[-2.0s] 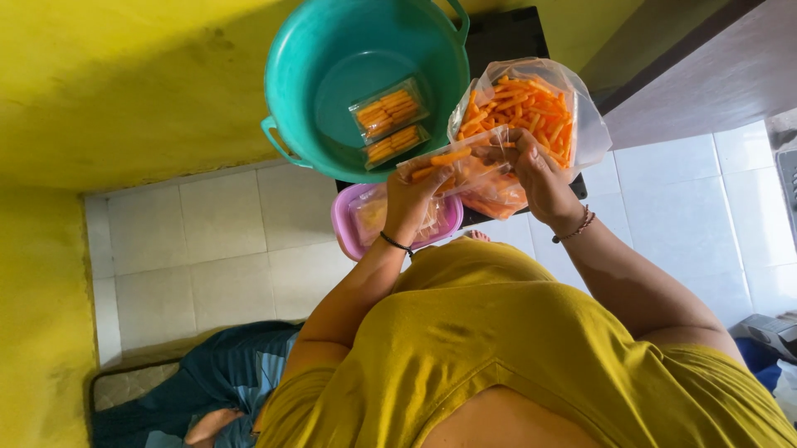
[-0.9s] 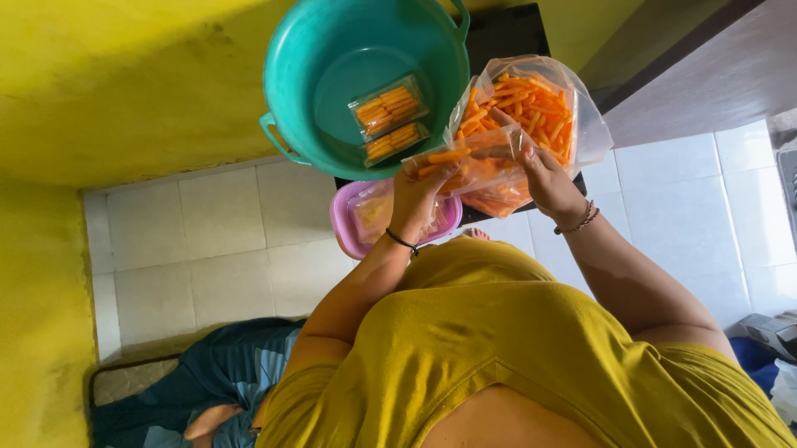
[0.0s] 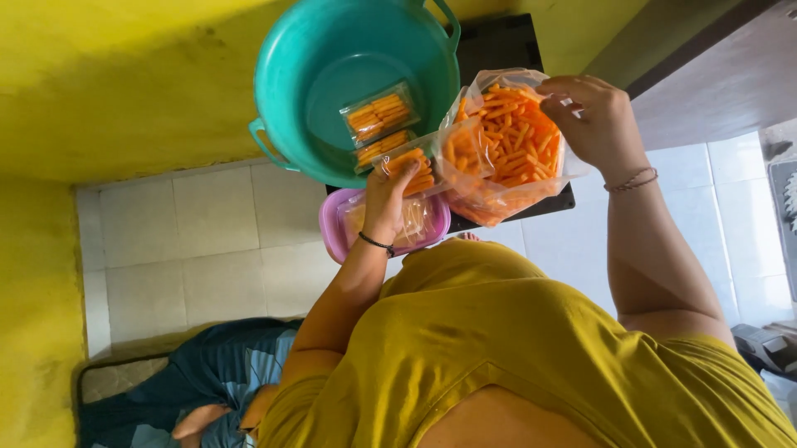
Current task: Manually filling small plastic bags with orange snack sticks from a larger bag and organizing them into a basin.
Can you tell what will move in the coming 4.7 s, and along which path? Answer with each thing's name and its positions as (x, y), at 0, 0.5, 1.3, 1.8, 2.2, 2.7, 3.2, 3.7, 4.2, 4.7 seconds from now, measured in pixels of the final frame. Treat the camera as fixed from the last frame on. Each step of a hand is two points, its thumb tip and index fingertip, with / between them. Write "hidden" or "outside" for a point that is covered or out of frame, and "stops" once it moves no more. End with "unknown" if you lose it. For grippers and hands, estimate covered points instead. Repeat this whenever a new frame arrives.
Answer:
small clear plastic bag of snack sticks: (426, 159) (434, 154) (452, 163) (452, 164) (452, 168) (456, 168) (464, 163) (450, 148) (468, 144) (493, 130)
left hand: (416, 161)/(420, 152) (412, 157)/(405, 149) (433, 165)/(421, 165) (437, 173)/(418, 169) (439, 174)/(428, 171) (439, 168)/(430, 162) (442, 164)/(434, 160) (433, 155)/(424, 162) (436, 153)/(427, 161) (467, 133)/(459, 140)
right hand: (546, 100)/(538, 89) (510, 129)/(511, 120) (522, 155)/(511, 149) (480, 172)/(481, 169) (477, 178)/(471, 147) (486, 182)/(473, 179) (484, 176)/(473, 172) (508, 141)/(478, 148) (512, 175)/(479, 164) (543, 153)/(502, 147)

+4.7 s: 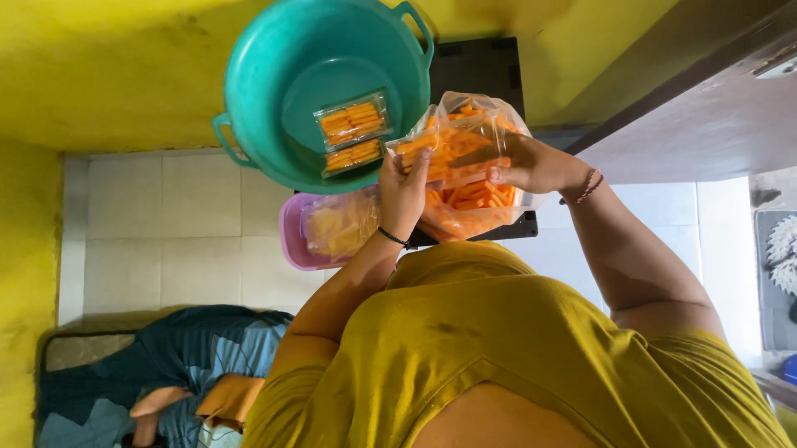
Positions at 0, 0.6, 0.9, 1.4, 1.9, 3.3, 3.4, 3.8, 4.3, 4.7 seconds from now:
small clear plastic bag of snack sticks: (448, 151) (415, 132) (424, 129) (429, 143) (427, 159) (441, 158) (443, 156) (444, 162) (417, 156) (408, 149)
orange snack stick: hidden hidden hidden (511, 122) (447, 151) hidden hidden hidden hidden hidden
left hand: (426, 150)/(420, 156) (390, 147)/(383, 146) (415, 152)/(396, 150) (420, 169)/(408, 160) (421, 185)/(411, 169) (440, 181)/(430, 167) (444, 182)/(433, 164) (422, 159)/(432, 149) (389, 161)/(388, 176) (381, 157)/(387, 153)
right hand: (485, 182)/(454, 169) (492, 191)/(484, 176) (492, 191)/(487, 181) (534, 115)/(529, 106) (480, 161)/(467, 157) (494, 151)/(465, 158) (496, 151)/(477, 162) (471, 152)/(457, 166) (506, 116)/(500, 115) (494, 151)/(493, 142)

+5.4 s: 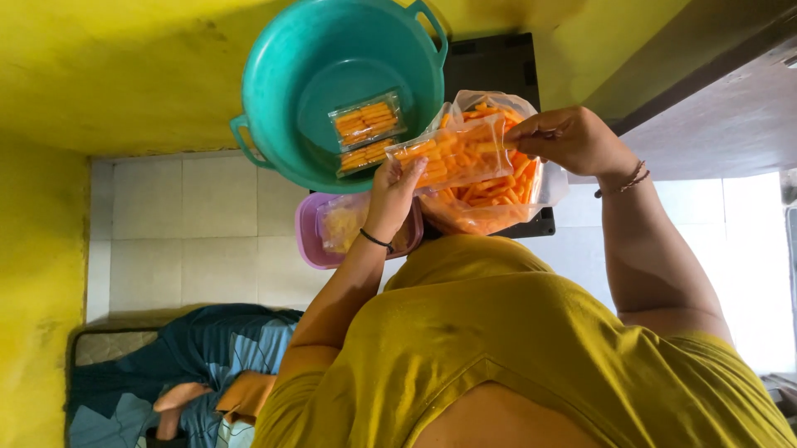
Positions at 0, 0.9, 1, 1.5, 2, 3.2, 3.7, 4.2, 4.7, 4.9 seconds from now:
orange snack stick: (488, 141) (451, 152) (449, 152) hidden hidden hidden hidden hidden hidden hidden
orange snack stick: hidden hidden hidden hidden hidden hidden (514, 126) (483, 136) (457, 151) (454, 153)
left hand: (420, 163)/(411, 174) (441, 164)/(431, 162) (439, 155)/(429, 161) (433, 151)/(408, 175) (422, 156)/(411, 181) (411, 156)/(409, 156) (416, 158)/(407, 152) (431, 160)/(421, 153) (440, 164)/(426, 152) (438, 164)/(424, 153)
right hand: (519, 147)/(508, 139) (485, 158)/(483, 157) (486, 156)/(483, 155) (510, 142)/(482, 149) (492, 158)/(469, 166) (483, 193)/(481, 179) (533, 115)/(533, 105) (507, 133)/(503, 127) (496, 146)/(493, 138) (486, 142)/(490, 135)

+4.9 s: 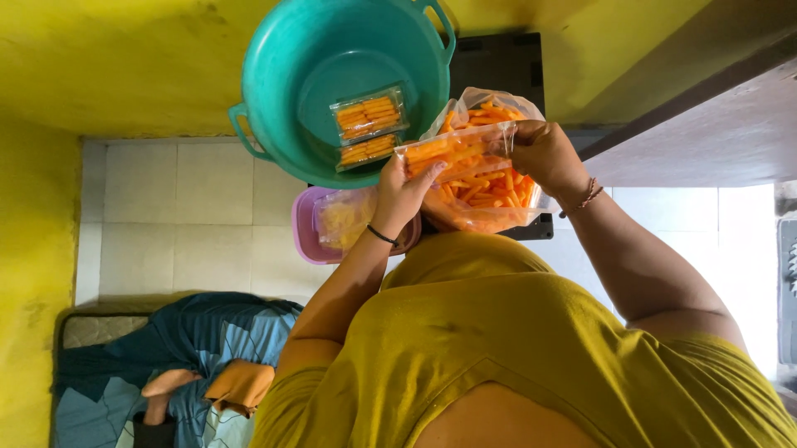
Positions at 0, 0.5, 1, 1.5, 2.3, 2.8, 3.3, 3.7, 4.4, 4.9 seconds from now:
small clear plastic bag of snack sticks: (453, 154) (458, 158) (454, 156) (463, 146) (471, 156) (468, 154) (429, 141) (430, 144) (417, 174) (408, 192)
left hand: (439, 164)/(425, 151) (445, 164)/(431, 151) (441, 163)/(434, 150) (445, 154)/(435, 144) (411, 145)/(421, 182) (417, 167)/(413, 147) (401, 152)/(394, 143) (411, 156)/(397, 141) (399, 182)/(390, 169) (392, 200)/(390, 184)
right hand: (489, 144)/(492, 137) (491, 147)/(495, 145) (507, 147)/(495, 145) (535, 140)/(498, 151) (510, 145)/(492, 174) (501, 159)/(480, 175) (499, 149)/(496, 140) (492, 147)/(496, 127) (470, 170)/(463, 172) (440, 185)/(445, 183)

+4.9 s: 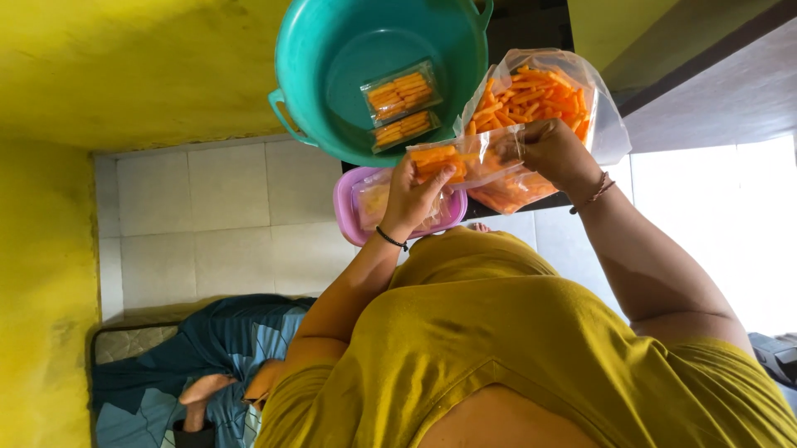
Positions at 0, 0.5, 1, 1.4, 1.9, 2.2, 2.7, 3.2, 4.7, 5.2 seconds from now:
small clear plastic bag of snack sticks: (463, 158) (462, 162) (458, 156) (460, 165) (470, 164) (471, 161) (428, 134) (428, 133) (480, 149) (479, 148)
left hand: (452, 166)/(445, 152) (404, 155)/(427, 130) (394, 154)/(423, 130) (401, 157)/(419, 139) (412, 155)/(438, 143) (413, 151)/(441, 144) (393, 139)/(392, 136) (402, 141)/(390, 146) (466, 157)/(453, 133) (486, 164)/(454, 130)
right hand: (494, 149)/(499, 146) (490, 153)/(504, 151) (504, 137)/(501, 154) (513, 162)/(477, 164) (493, 174)/(469, 161) (496, 179)/(471, 160) (545, 87)/(549, 85) (529, 95)/(529, 94) (505, 150)/(505, 139) (504, 140)/(511, 146)

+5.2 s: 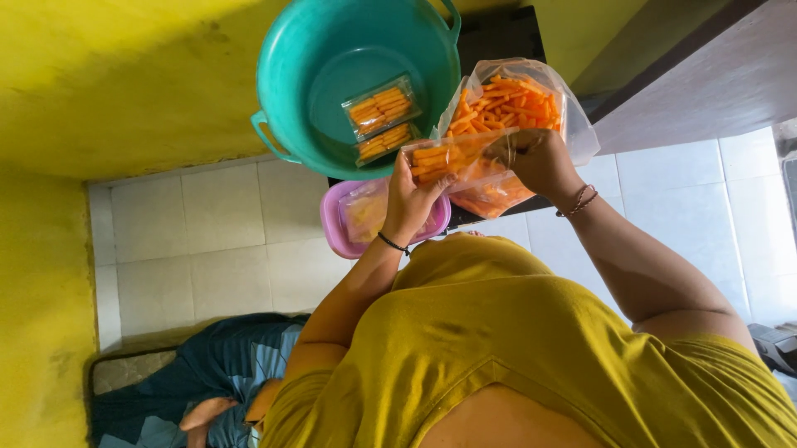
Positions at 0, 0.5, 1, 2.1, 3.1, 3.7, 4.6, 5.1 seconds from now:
small clear plastic bag of snack sticks: (458, 159) (456, 164) (454, 157) (468, 162) (395, 149) (410, 152) (450, 166) (450, 166)
orange snack stick: hidden hidden hidden hidden hidden (502, 105) (469, 153) (449, 162)
left hand: (465, 174)/(433, 143) (457, 174)/(428, 148) (441, 167)/(417, 144) (420, 156)/(435, 147) (381, 155)/(370, 155) (398, 164)/(377, 150) (436, 176)/(417, 157) (433, 170)/(417, 154)
right hand: (482, 149)/(490, 155) (485, 157)/(493, 165) (500, 146)/(478, 145) (523, 146)/(484, 160) (525, 96)/(529, 102) (517, 100)/(521, 82) (486, 163)/(484, 162) (481, 162)/(473, 156)

